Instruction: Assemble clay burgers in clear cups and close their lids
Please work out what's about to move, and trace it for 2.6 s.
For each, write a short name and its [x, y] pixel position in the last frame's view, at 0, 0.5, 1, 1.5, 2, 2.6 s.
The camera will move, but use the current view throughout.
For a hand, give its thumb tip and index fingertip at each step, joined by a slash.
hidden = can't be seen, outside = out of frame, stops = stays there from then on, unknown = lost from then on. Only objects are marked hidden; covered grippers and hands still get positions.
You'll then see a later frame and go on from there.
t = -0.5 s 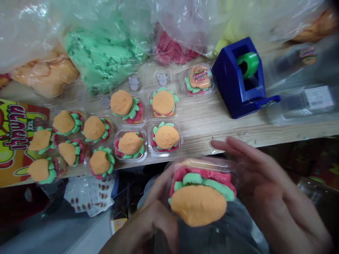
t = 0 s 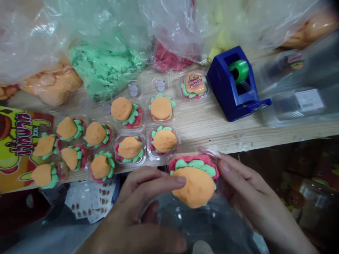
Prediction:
orange clay top bun: [194, 186] [195, 188] [201, 206] [197, 221] [194, 238] [196, 225]
green clay lettuce: [196, 167] [198, 167] [200, 181] [196, 219] [193, 216] [196, 195]
rough red clay patty: [193, 160] [193, 159] [193, 167] [193, 176] [194, 177] [202, 171]
right hand: [217, 161]/[200, 151] [221, 166]/[206, 148] [223, 174]/[206, 153] [222, 172]/[207, 154] [220, 179]/[205, 158] [225, 183]/[206, 157]

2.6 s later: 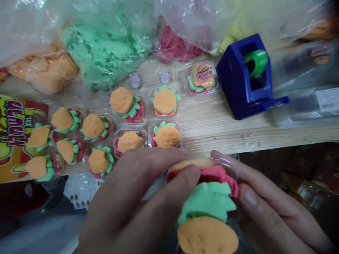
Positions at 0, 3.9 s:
clear lidded burger cup: [205, 185] [222, 84]
orange clay top bun: [207, 236] [221, 106]
green clay lettuce: [207, 201] [222, 72]
right hand: [241, 190]/[217, 158] [282, 63]/[252, 66]

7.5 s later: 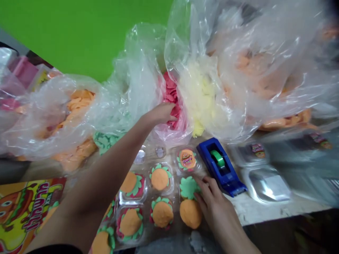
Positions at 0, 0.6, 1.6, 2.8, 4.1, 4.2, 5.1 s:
clear lidded burger cup: [190, 194] [190, 194] [190, 194] [190, 194] [190, 194] [190, 194] [194, 210]
green clay lettuce: [189, 188] [189, 196] hidden [201, 239] outside outside [199, 223]
smooth pink-red clay patty: hidden [166, 105] [198, 252] [190, 206] [187, 210] [187, 210] [201, 201]
left hand: [176, 119]/[177, 111] [154, 99]/[164, 102] unknown
right hand: [199, 190]/[194, 181] [202, 198]/[195, 188] [218, 236]/[203, 200] [196, 203]/[188, 197] [196, 214]/[186, 199] [196, 215]/[185, 201] [214, 220]/[205, 202]

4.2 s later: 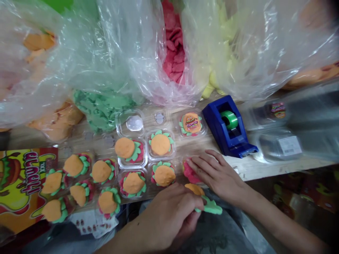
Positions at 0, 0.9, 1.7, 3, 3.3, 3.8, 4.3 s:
clear lidded burger cup: [191, 174] [199, 172] [200, 175] [197, 175] [197, 175] [195, 176] [194, 174]
green clay lettuce: [210, 207] [203, 182] [202, 172] [198, 171] [198, 170] [197, 172] [195, 169]
smooth pink-red clay patty: [191, 171] [208, 162] stops
left hand: [193, 208]/[201, 216] [193, 187]/[200, 183] [202, 173]/[205, 158] [197, 166]/[199, 162] [192, 168]/[196, 158] [191, 173]/[197, 160] [191, 184]/[189, 176]
right hand: [199, 175]/[188, 163] [216, 178]/[210, 163] [215, 181]/[211, 171] [209, 179]/[209, 177] [213, 179]/[212, 167] [204, 179]/[203, 163] [206, 181]/[206, 164]

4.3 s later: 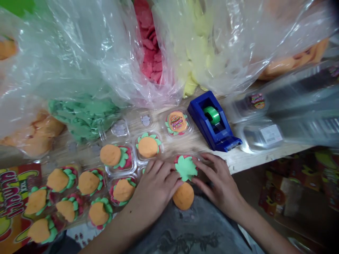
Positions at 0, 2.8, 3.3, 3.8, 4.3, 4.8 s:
clear lidded burger cup: [185, 173] [194, 202] [197, 182] [206, 177] [213, 221] [199, 231]
orange clay top bun: [183, 195] [183, 195] [196, 177] [205, 171] [202, 204] [192, 215]
green clay lettuce: [186, 168] [181, 192] [189, 177] [215, 180] [223, 222] [199, 205]
smooth pink-red clay patty: [179, 159] [179, 159] [206, 170] [215, 165] [219, 201] [188, 185]
left hand: [181, 184]/[179, 176] [112, 184]/[137, 154] [176, 218]/[172, 183] [213, 196]/[204, 163] [203, 216]/[208, 202] [162, 217]/[163, 188]
right hand: [196, 179]/[194, 162] [227, 106]/[210, 82] [212, 167]/[203, 155] [222, 183]/[217, 164] [237, 225]/[226, 203] [222, 219]/[220, 202]

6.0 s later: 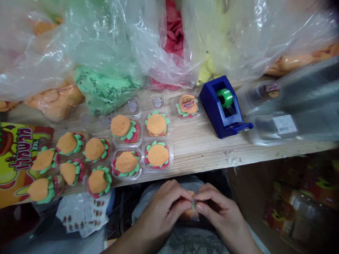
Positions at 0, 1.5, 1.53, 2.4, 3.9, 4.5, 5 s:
clear lidded burger cup: [190, 210] [185, 207] [186, 207] [187, 202] [193, 195] [191, 211] [199, 188]
orange clay top bun: [188, 212] [186, 213] [187, 212] [185, 208] [191, 199] [191, 214] [200, 191]
green clay lettuce: [193, 205] [186, 202] [188, 202] [187, 194] [193, 185] [196, 179] [199, 175]
smooth pink-red clay patty: hidden [185, 196] [187, 196] [186, 188] [193, 178] [197, 164] [200, 154]
left hand: [188, 201]/[191, 205] [172, 201]/[176, 205] [171, 201]/[176, 205] [168, 199]/[172, 189] [169, 195]/[179, 192] [189, 200]/[189, 207] [171, 180]/[178, 171]
right hand: [196, 204]/[194, 206] [202, 209]/[201, 209] [202, 208]/[201, 208] [204, 203]/[199, 197] [216, 203]/[212, 196] [193, 205]/[189, 208] [220, 174]/[217, 171]

